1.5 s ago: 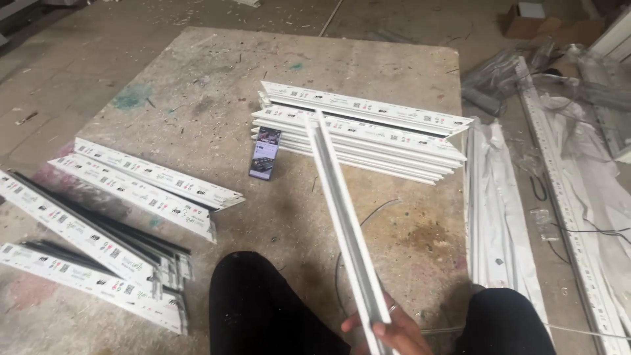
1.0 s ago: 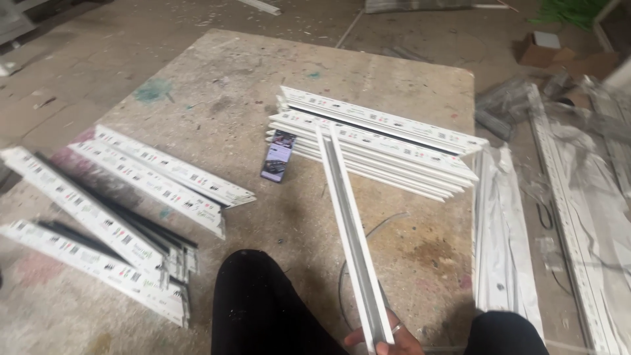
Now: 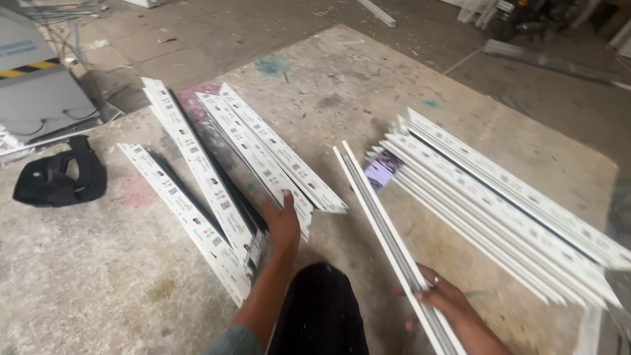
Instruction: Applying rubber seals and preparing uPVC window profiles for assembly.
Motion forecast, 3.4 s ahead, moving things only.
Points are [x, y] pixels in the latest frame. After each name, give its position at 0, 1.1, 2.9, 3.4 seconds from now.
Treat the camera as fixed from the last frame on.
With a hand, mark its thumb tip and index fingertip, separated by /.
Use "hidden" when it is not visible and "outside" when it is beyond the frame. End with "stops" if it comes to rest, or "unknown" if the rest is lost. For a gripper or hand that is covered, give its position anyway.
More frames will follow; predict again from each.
white uPVC profile: [396, 251] [343, 184] hidden [288, 152]
left hand: [289, 193]/[265, 199] [295, 188]/[263, 184] [274, 310]/[262, 295] [240, 346]/[234, 346]
right hand: [421, 294]/[413, 268] [337, 183]/[335, 164] unknown

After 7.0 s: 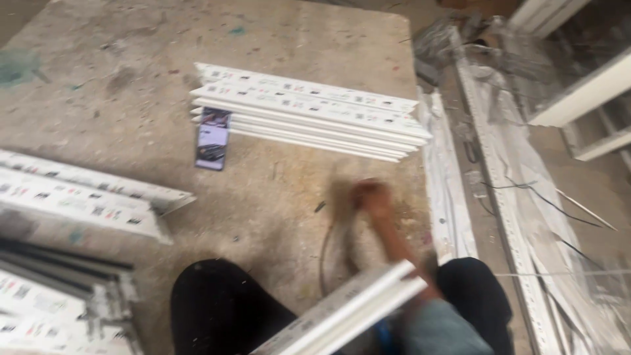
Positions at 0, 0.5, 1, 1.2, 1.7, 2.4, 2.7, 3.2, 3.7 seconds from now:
white uPVC profile: hidden outside [341, 324] [347, 325] [348, 311] [356, 325] stops
gray seal strip: [325, 247] [451, 296] [524, 300] [541, 308] [561, 324] outside outside outside outside
right hand: [361, 188]/[358, 189] [447, 308]/[429, 302] [528, 314]/[510, 308] [545, 310]/[525, 307] [551, 337]/[546, 311] outside outside outside outside

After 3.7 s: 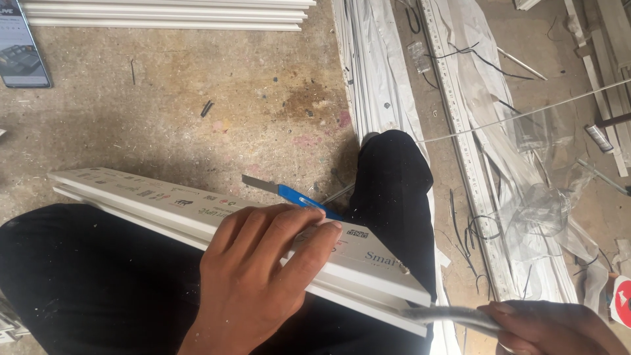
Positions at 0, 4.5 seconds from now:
white uPVC profile: [242, 240] [53, 244]
gray seal strip: [458, 316] [377, 172]
left hand: [330, 240]/[331, 220] [218, 328]/[234, 274]
right hand: [508, 333]/[494, 312] [406, 219]/[384, 206]

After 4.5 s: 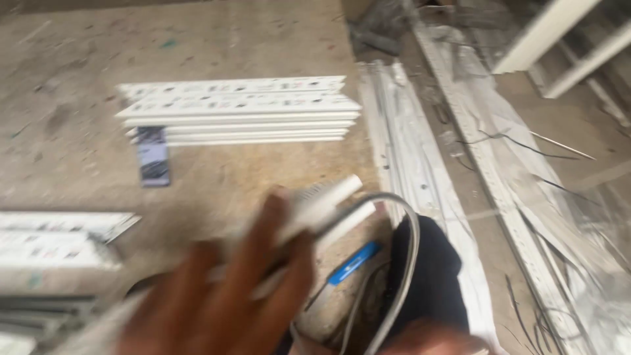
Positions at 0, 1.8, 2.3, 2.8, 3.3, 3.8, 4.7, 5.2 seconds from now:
white uPVC profile: [212, 276] [305, 308] [307, 316] [260, 340] outside outside outside outside
gray seal strip: [410, 251] [350, 346] [328, 354] [328, 354] [328, 354] [334, 342] outside [301, 205]
right hand: [417, 285]/[403, 277] [453, 232]/[395, 223] [439, 219]/[394, 219] unknown

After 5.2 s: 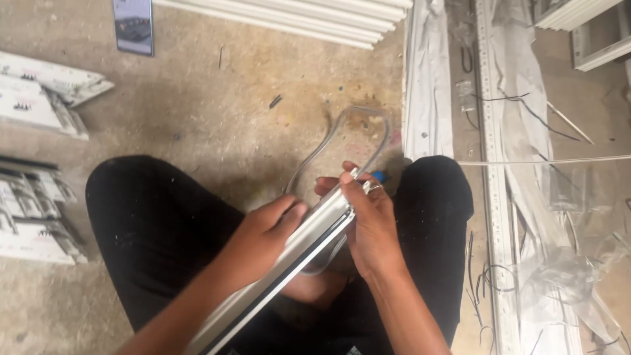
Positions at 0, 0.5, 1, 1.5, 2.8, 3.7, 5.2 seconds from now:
white uPVC profile: [271, 276] [262, 248] [267, 245] [275, 250] [289, 261] [297, 264] [291, 273]
gray seal strip: [350, 110] [350, 110] [350, 110] [350, 110] [277, 103] [288, 136] [298, 130]
blue-handled knife: [377, 177] [338, 204] [416, 168] [338, 178] [378, 197] [396, 178] [379, 214]
left hand: [303, 210]/[305, 217] [299, 162]/[313, 181] [284, 160]/[304, 175] [290, 175]/[309, 190] [312, 196]/[328, 165] [318, 200]/[332, 162] [328, 197]/[343, 178]
right hand: [348, 176]/[344, 165] [356, 197]/[357, 176] [414, 188]/[415, 176] [355, 196]/[345, 166] [402, 216]/[385, 189] [417, 198]/[407, 171] [398, 234]/[389, 205]

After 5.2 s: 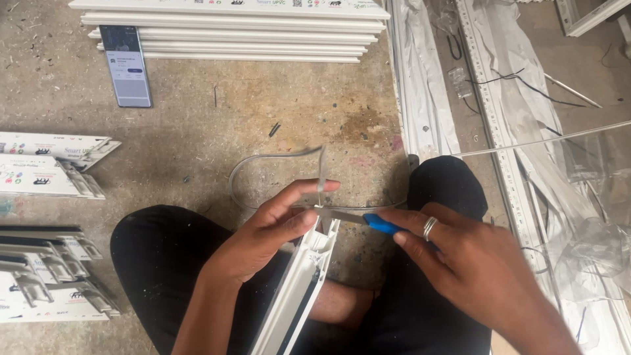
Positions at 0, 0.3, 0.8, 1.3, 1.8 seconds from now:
white uPVC profile: [294, 296] [286, 299] [284, 298] [281, 299] [304, 296]
gray seal strip: [276, 155] [277, 154] [282, 154] [282, 154] [291, 168]
blue-handled knife: [373, 221] [364, 219] [345, 214] [334, 210] [358, 207]
left hand: [317, 215]/[332, 191] [312, 205]/[328, 216] [301, 201]/[316, 209] [300, 204]/[308, 213] [325, 214]/[333, 222]
right hand: [394, 239]/[381, 211] [387, 235]/[369, 201] [370, 233]/[353, 201] [356, 225]/[341, 197] [366, 219]/[372, 239]

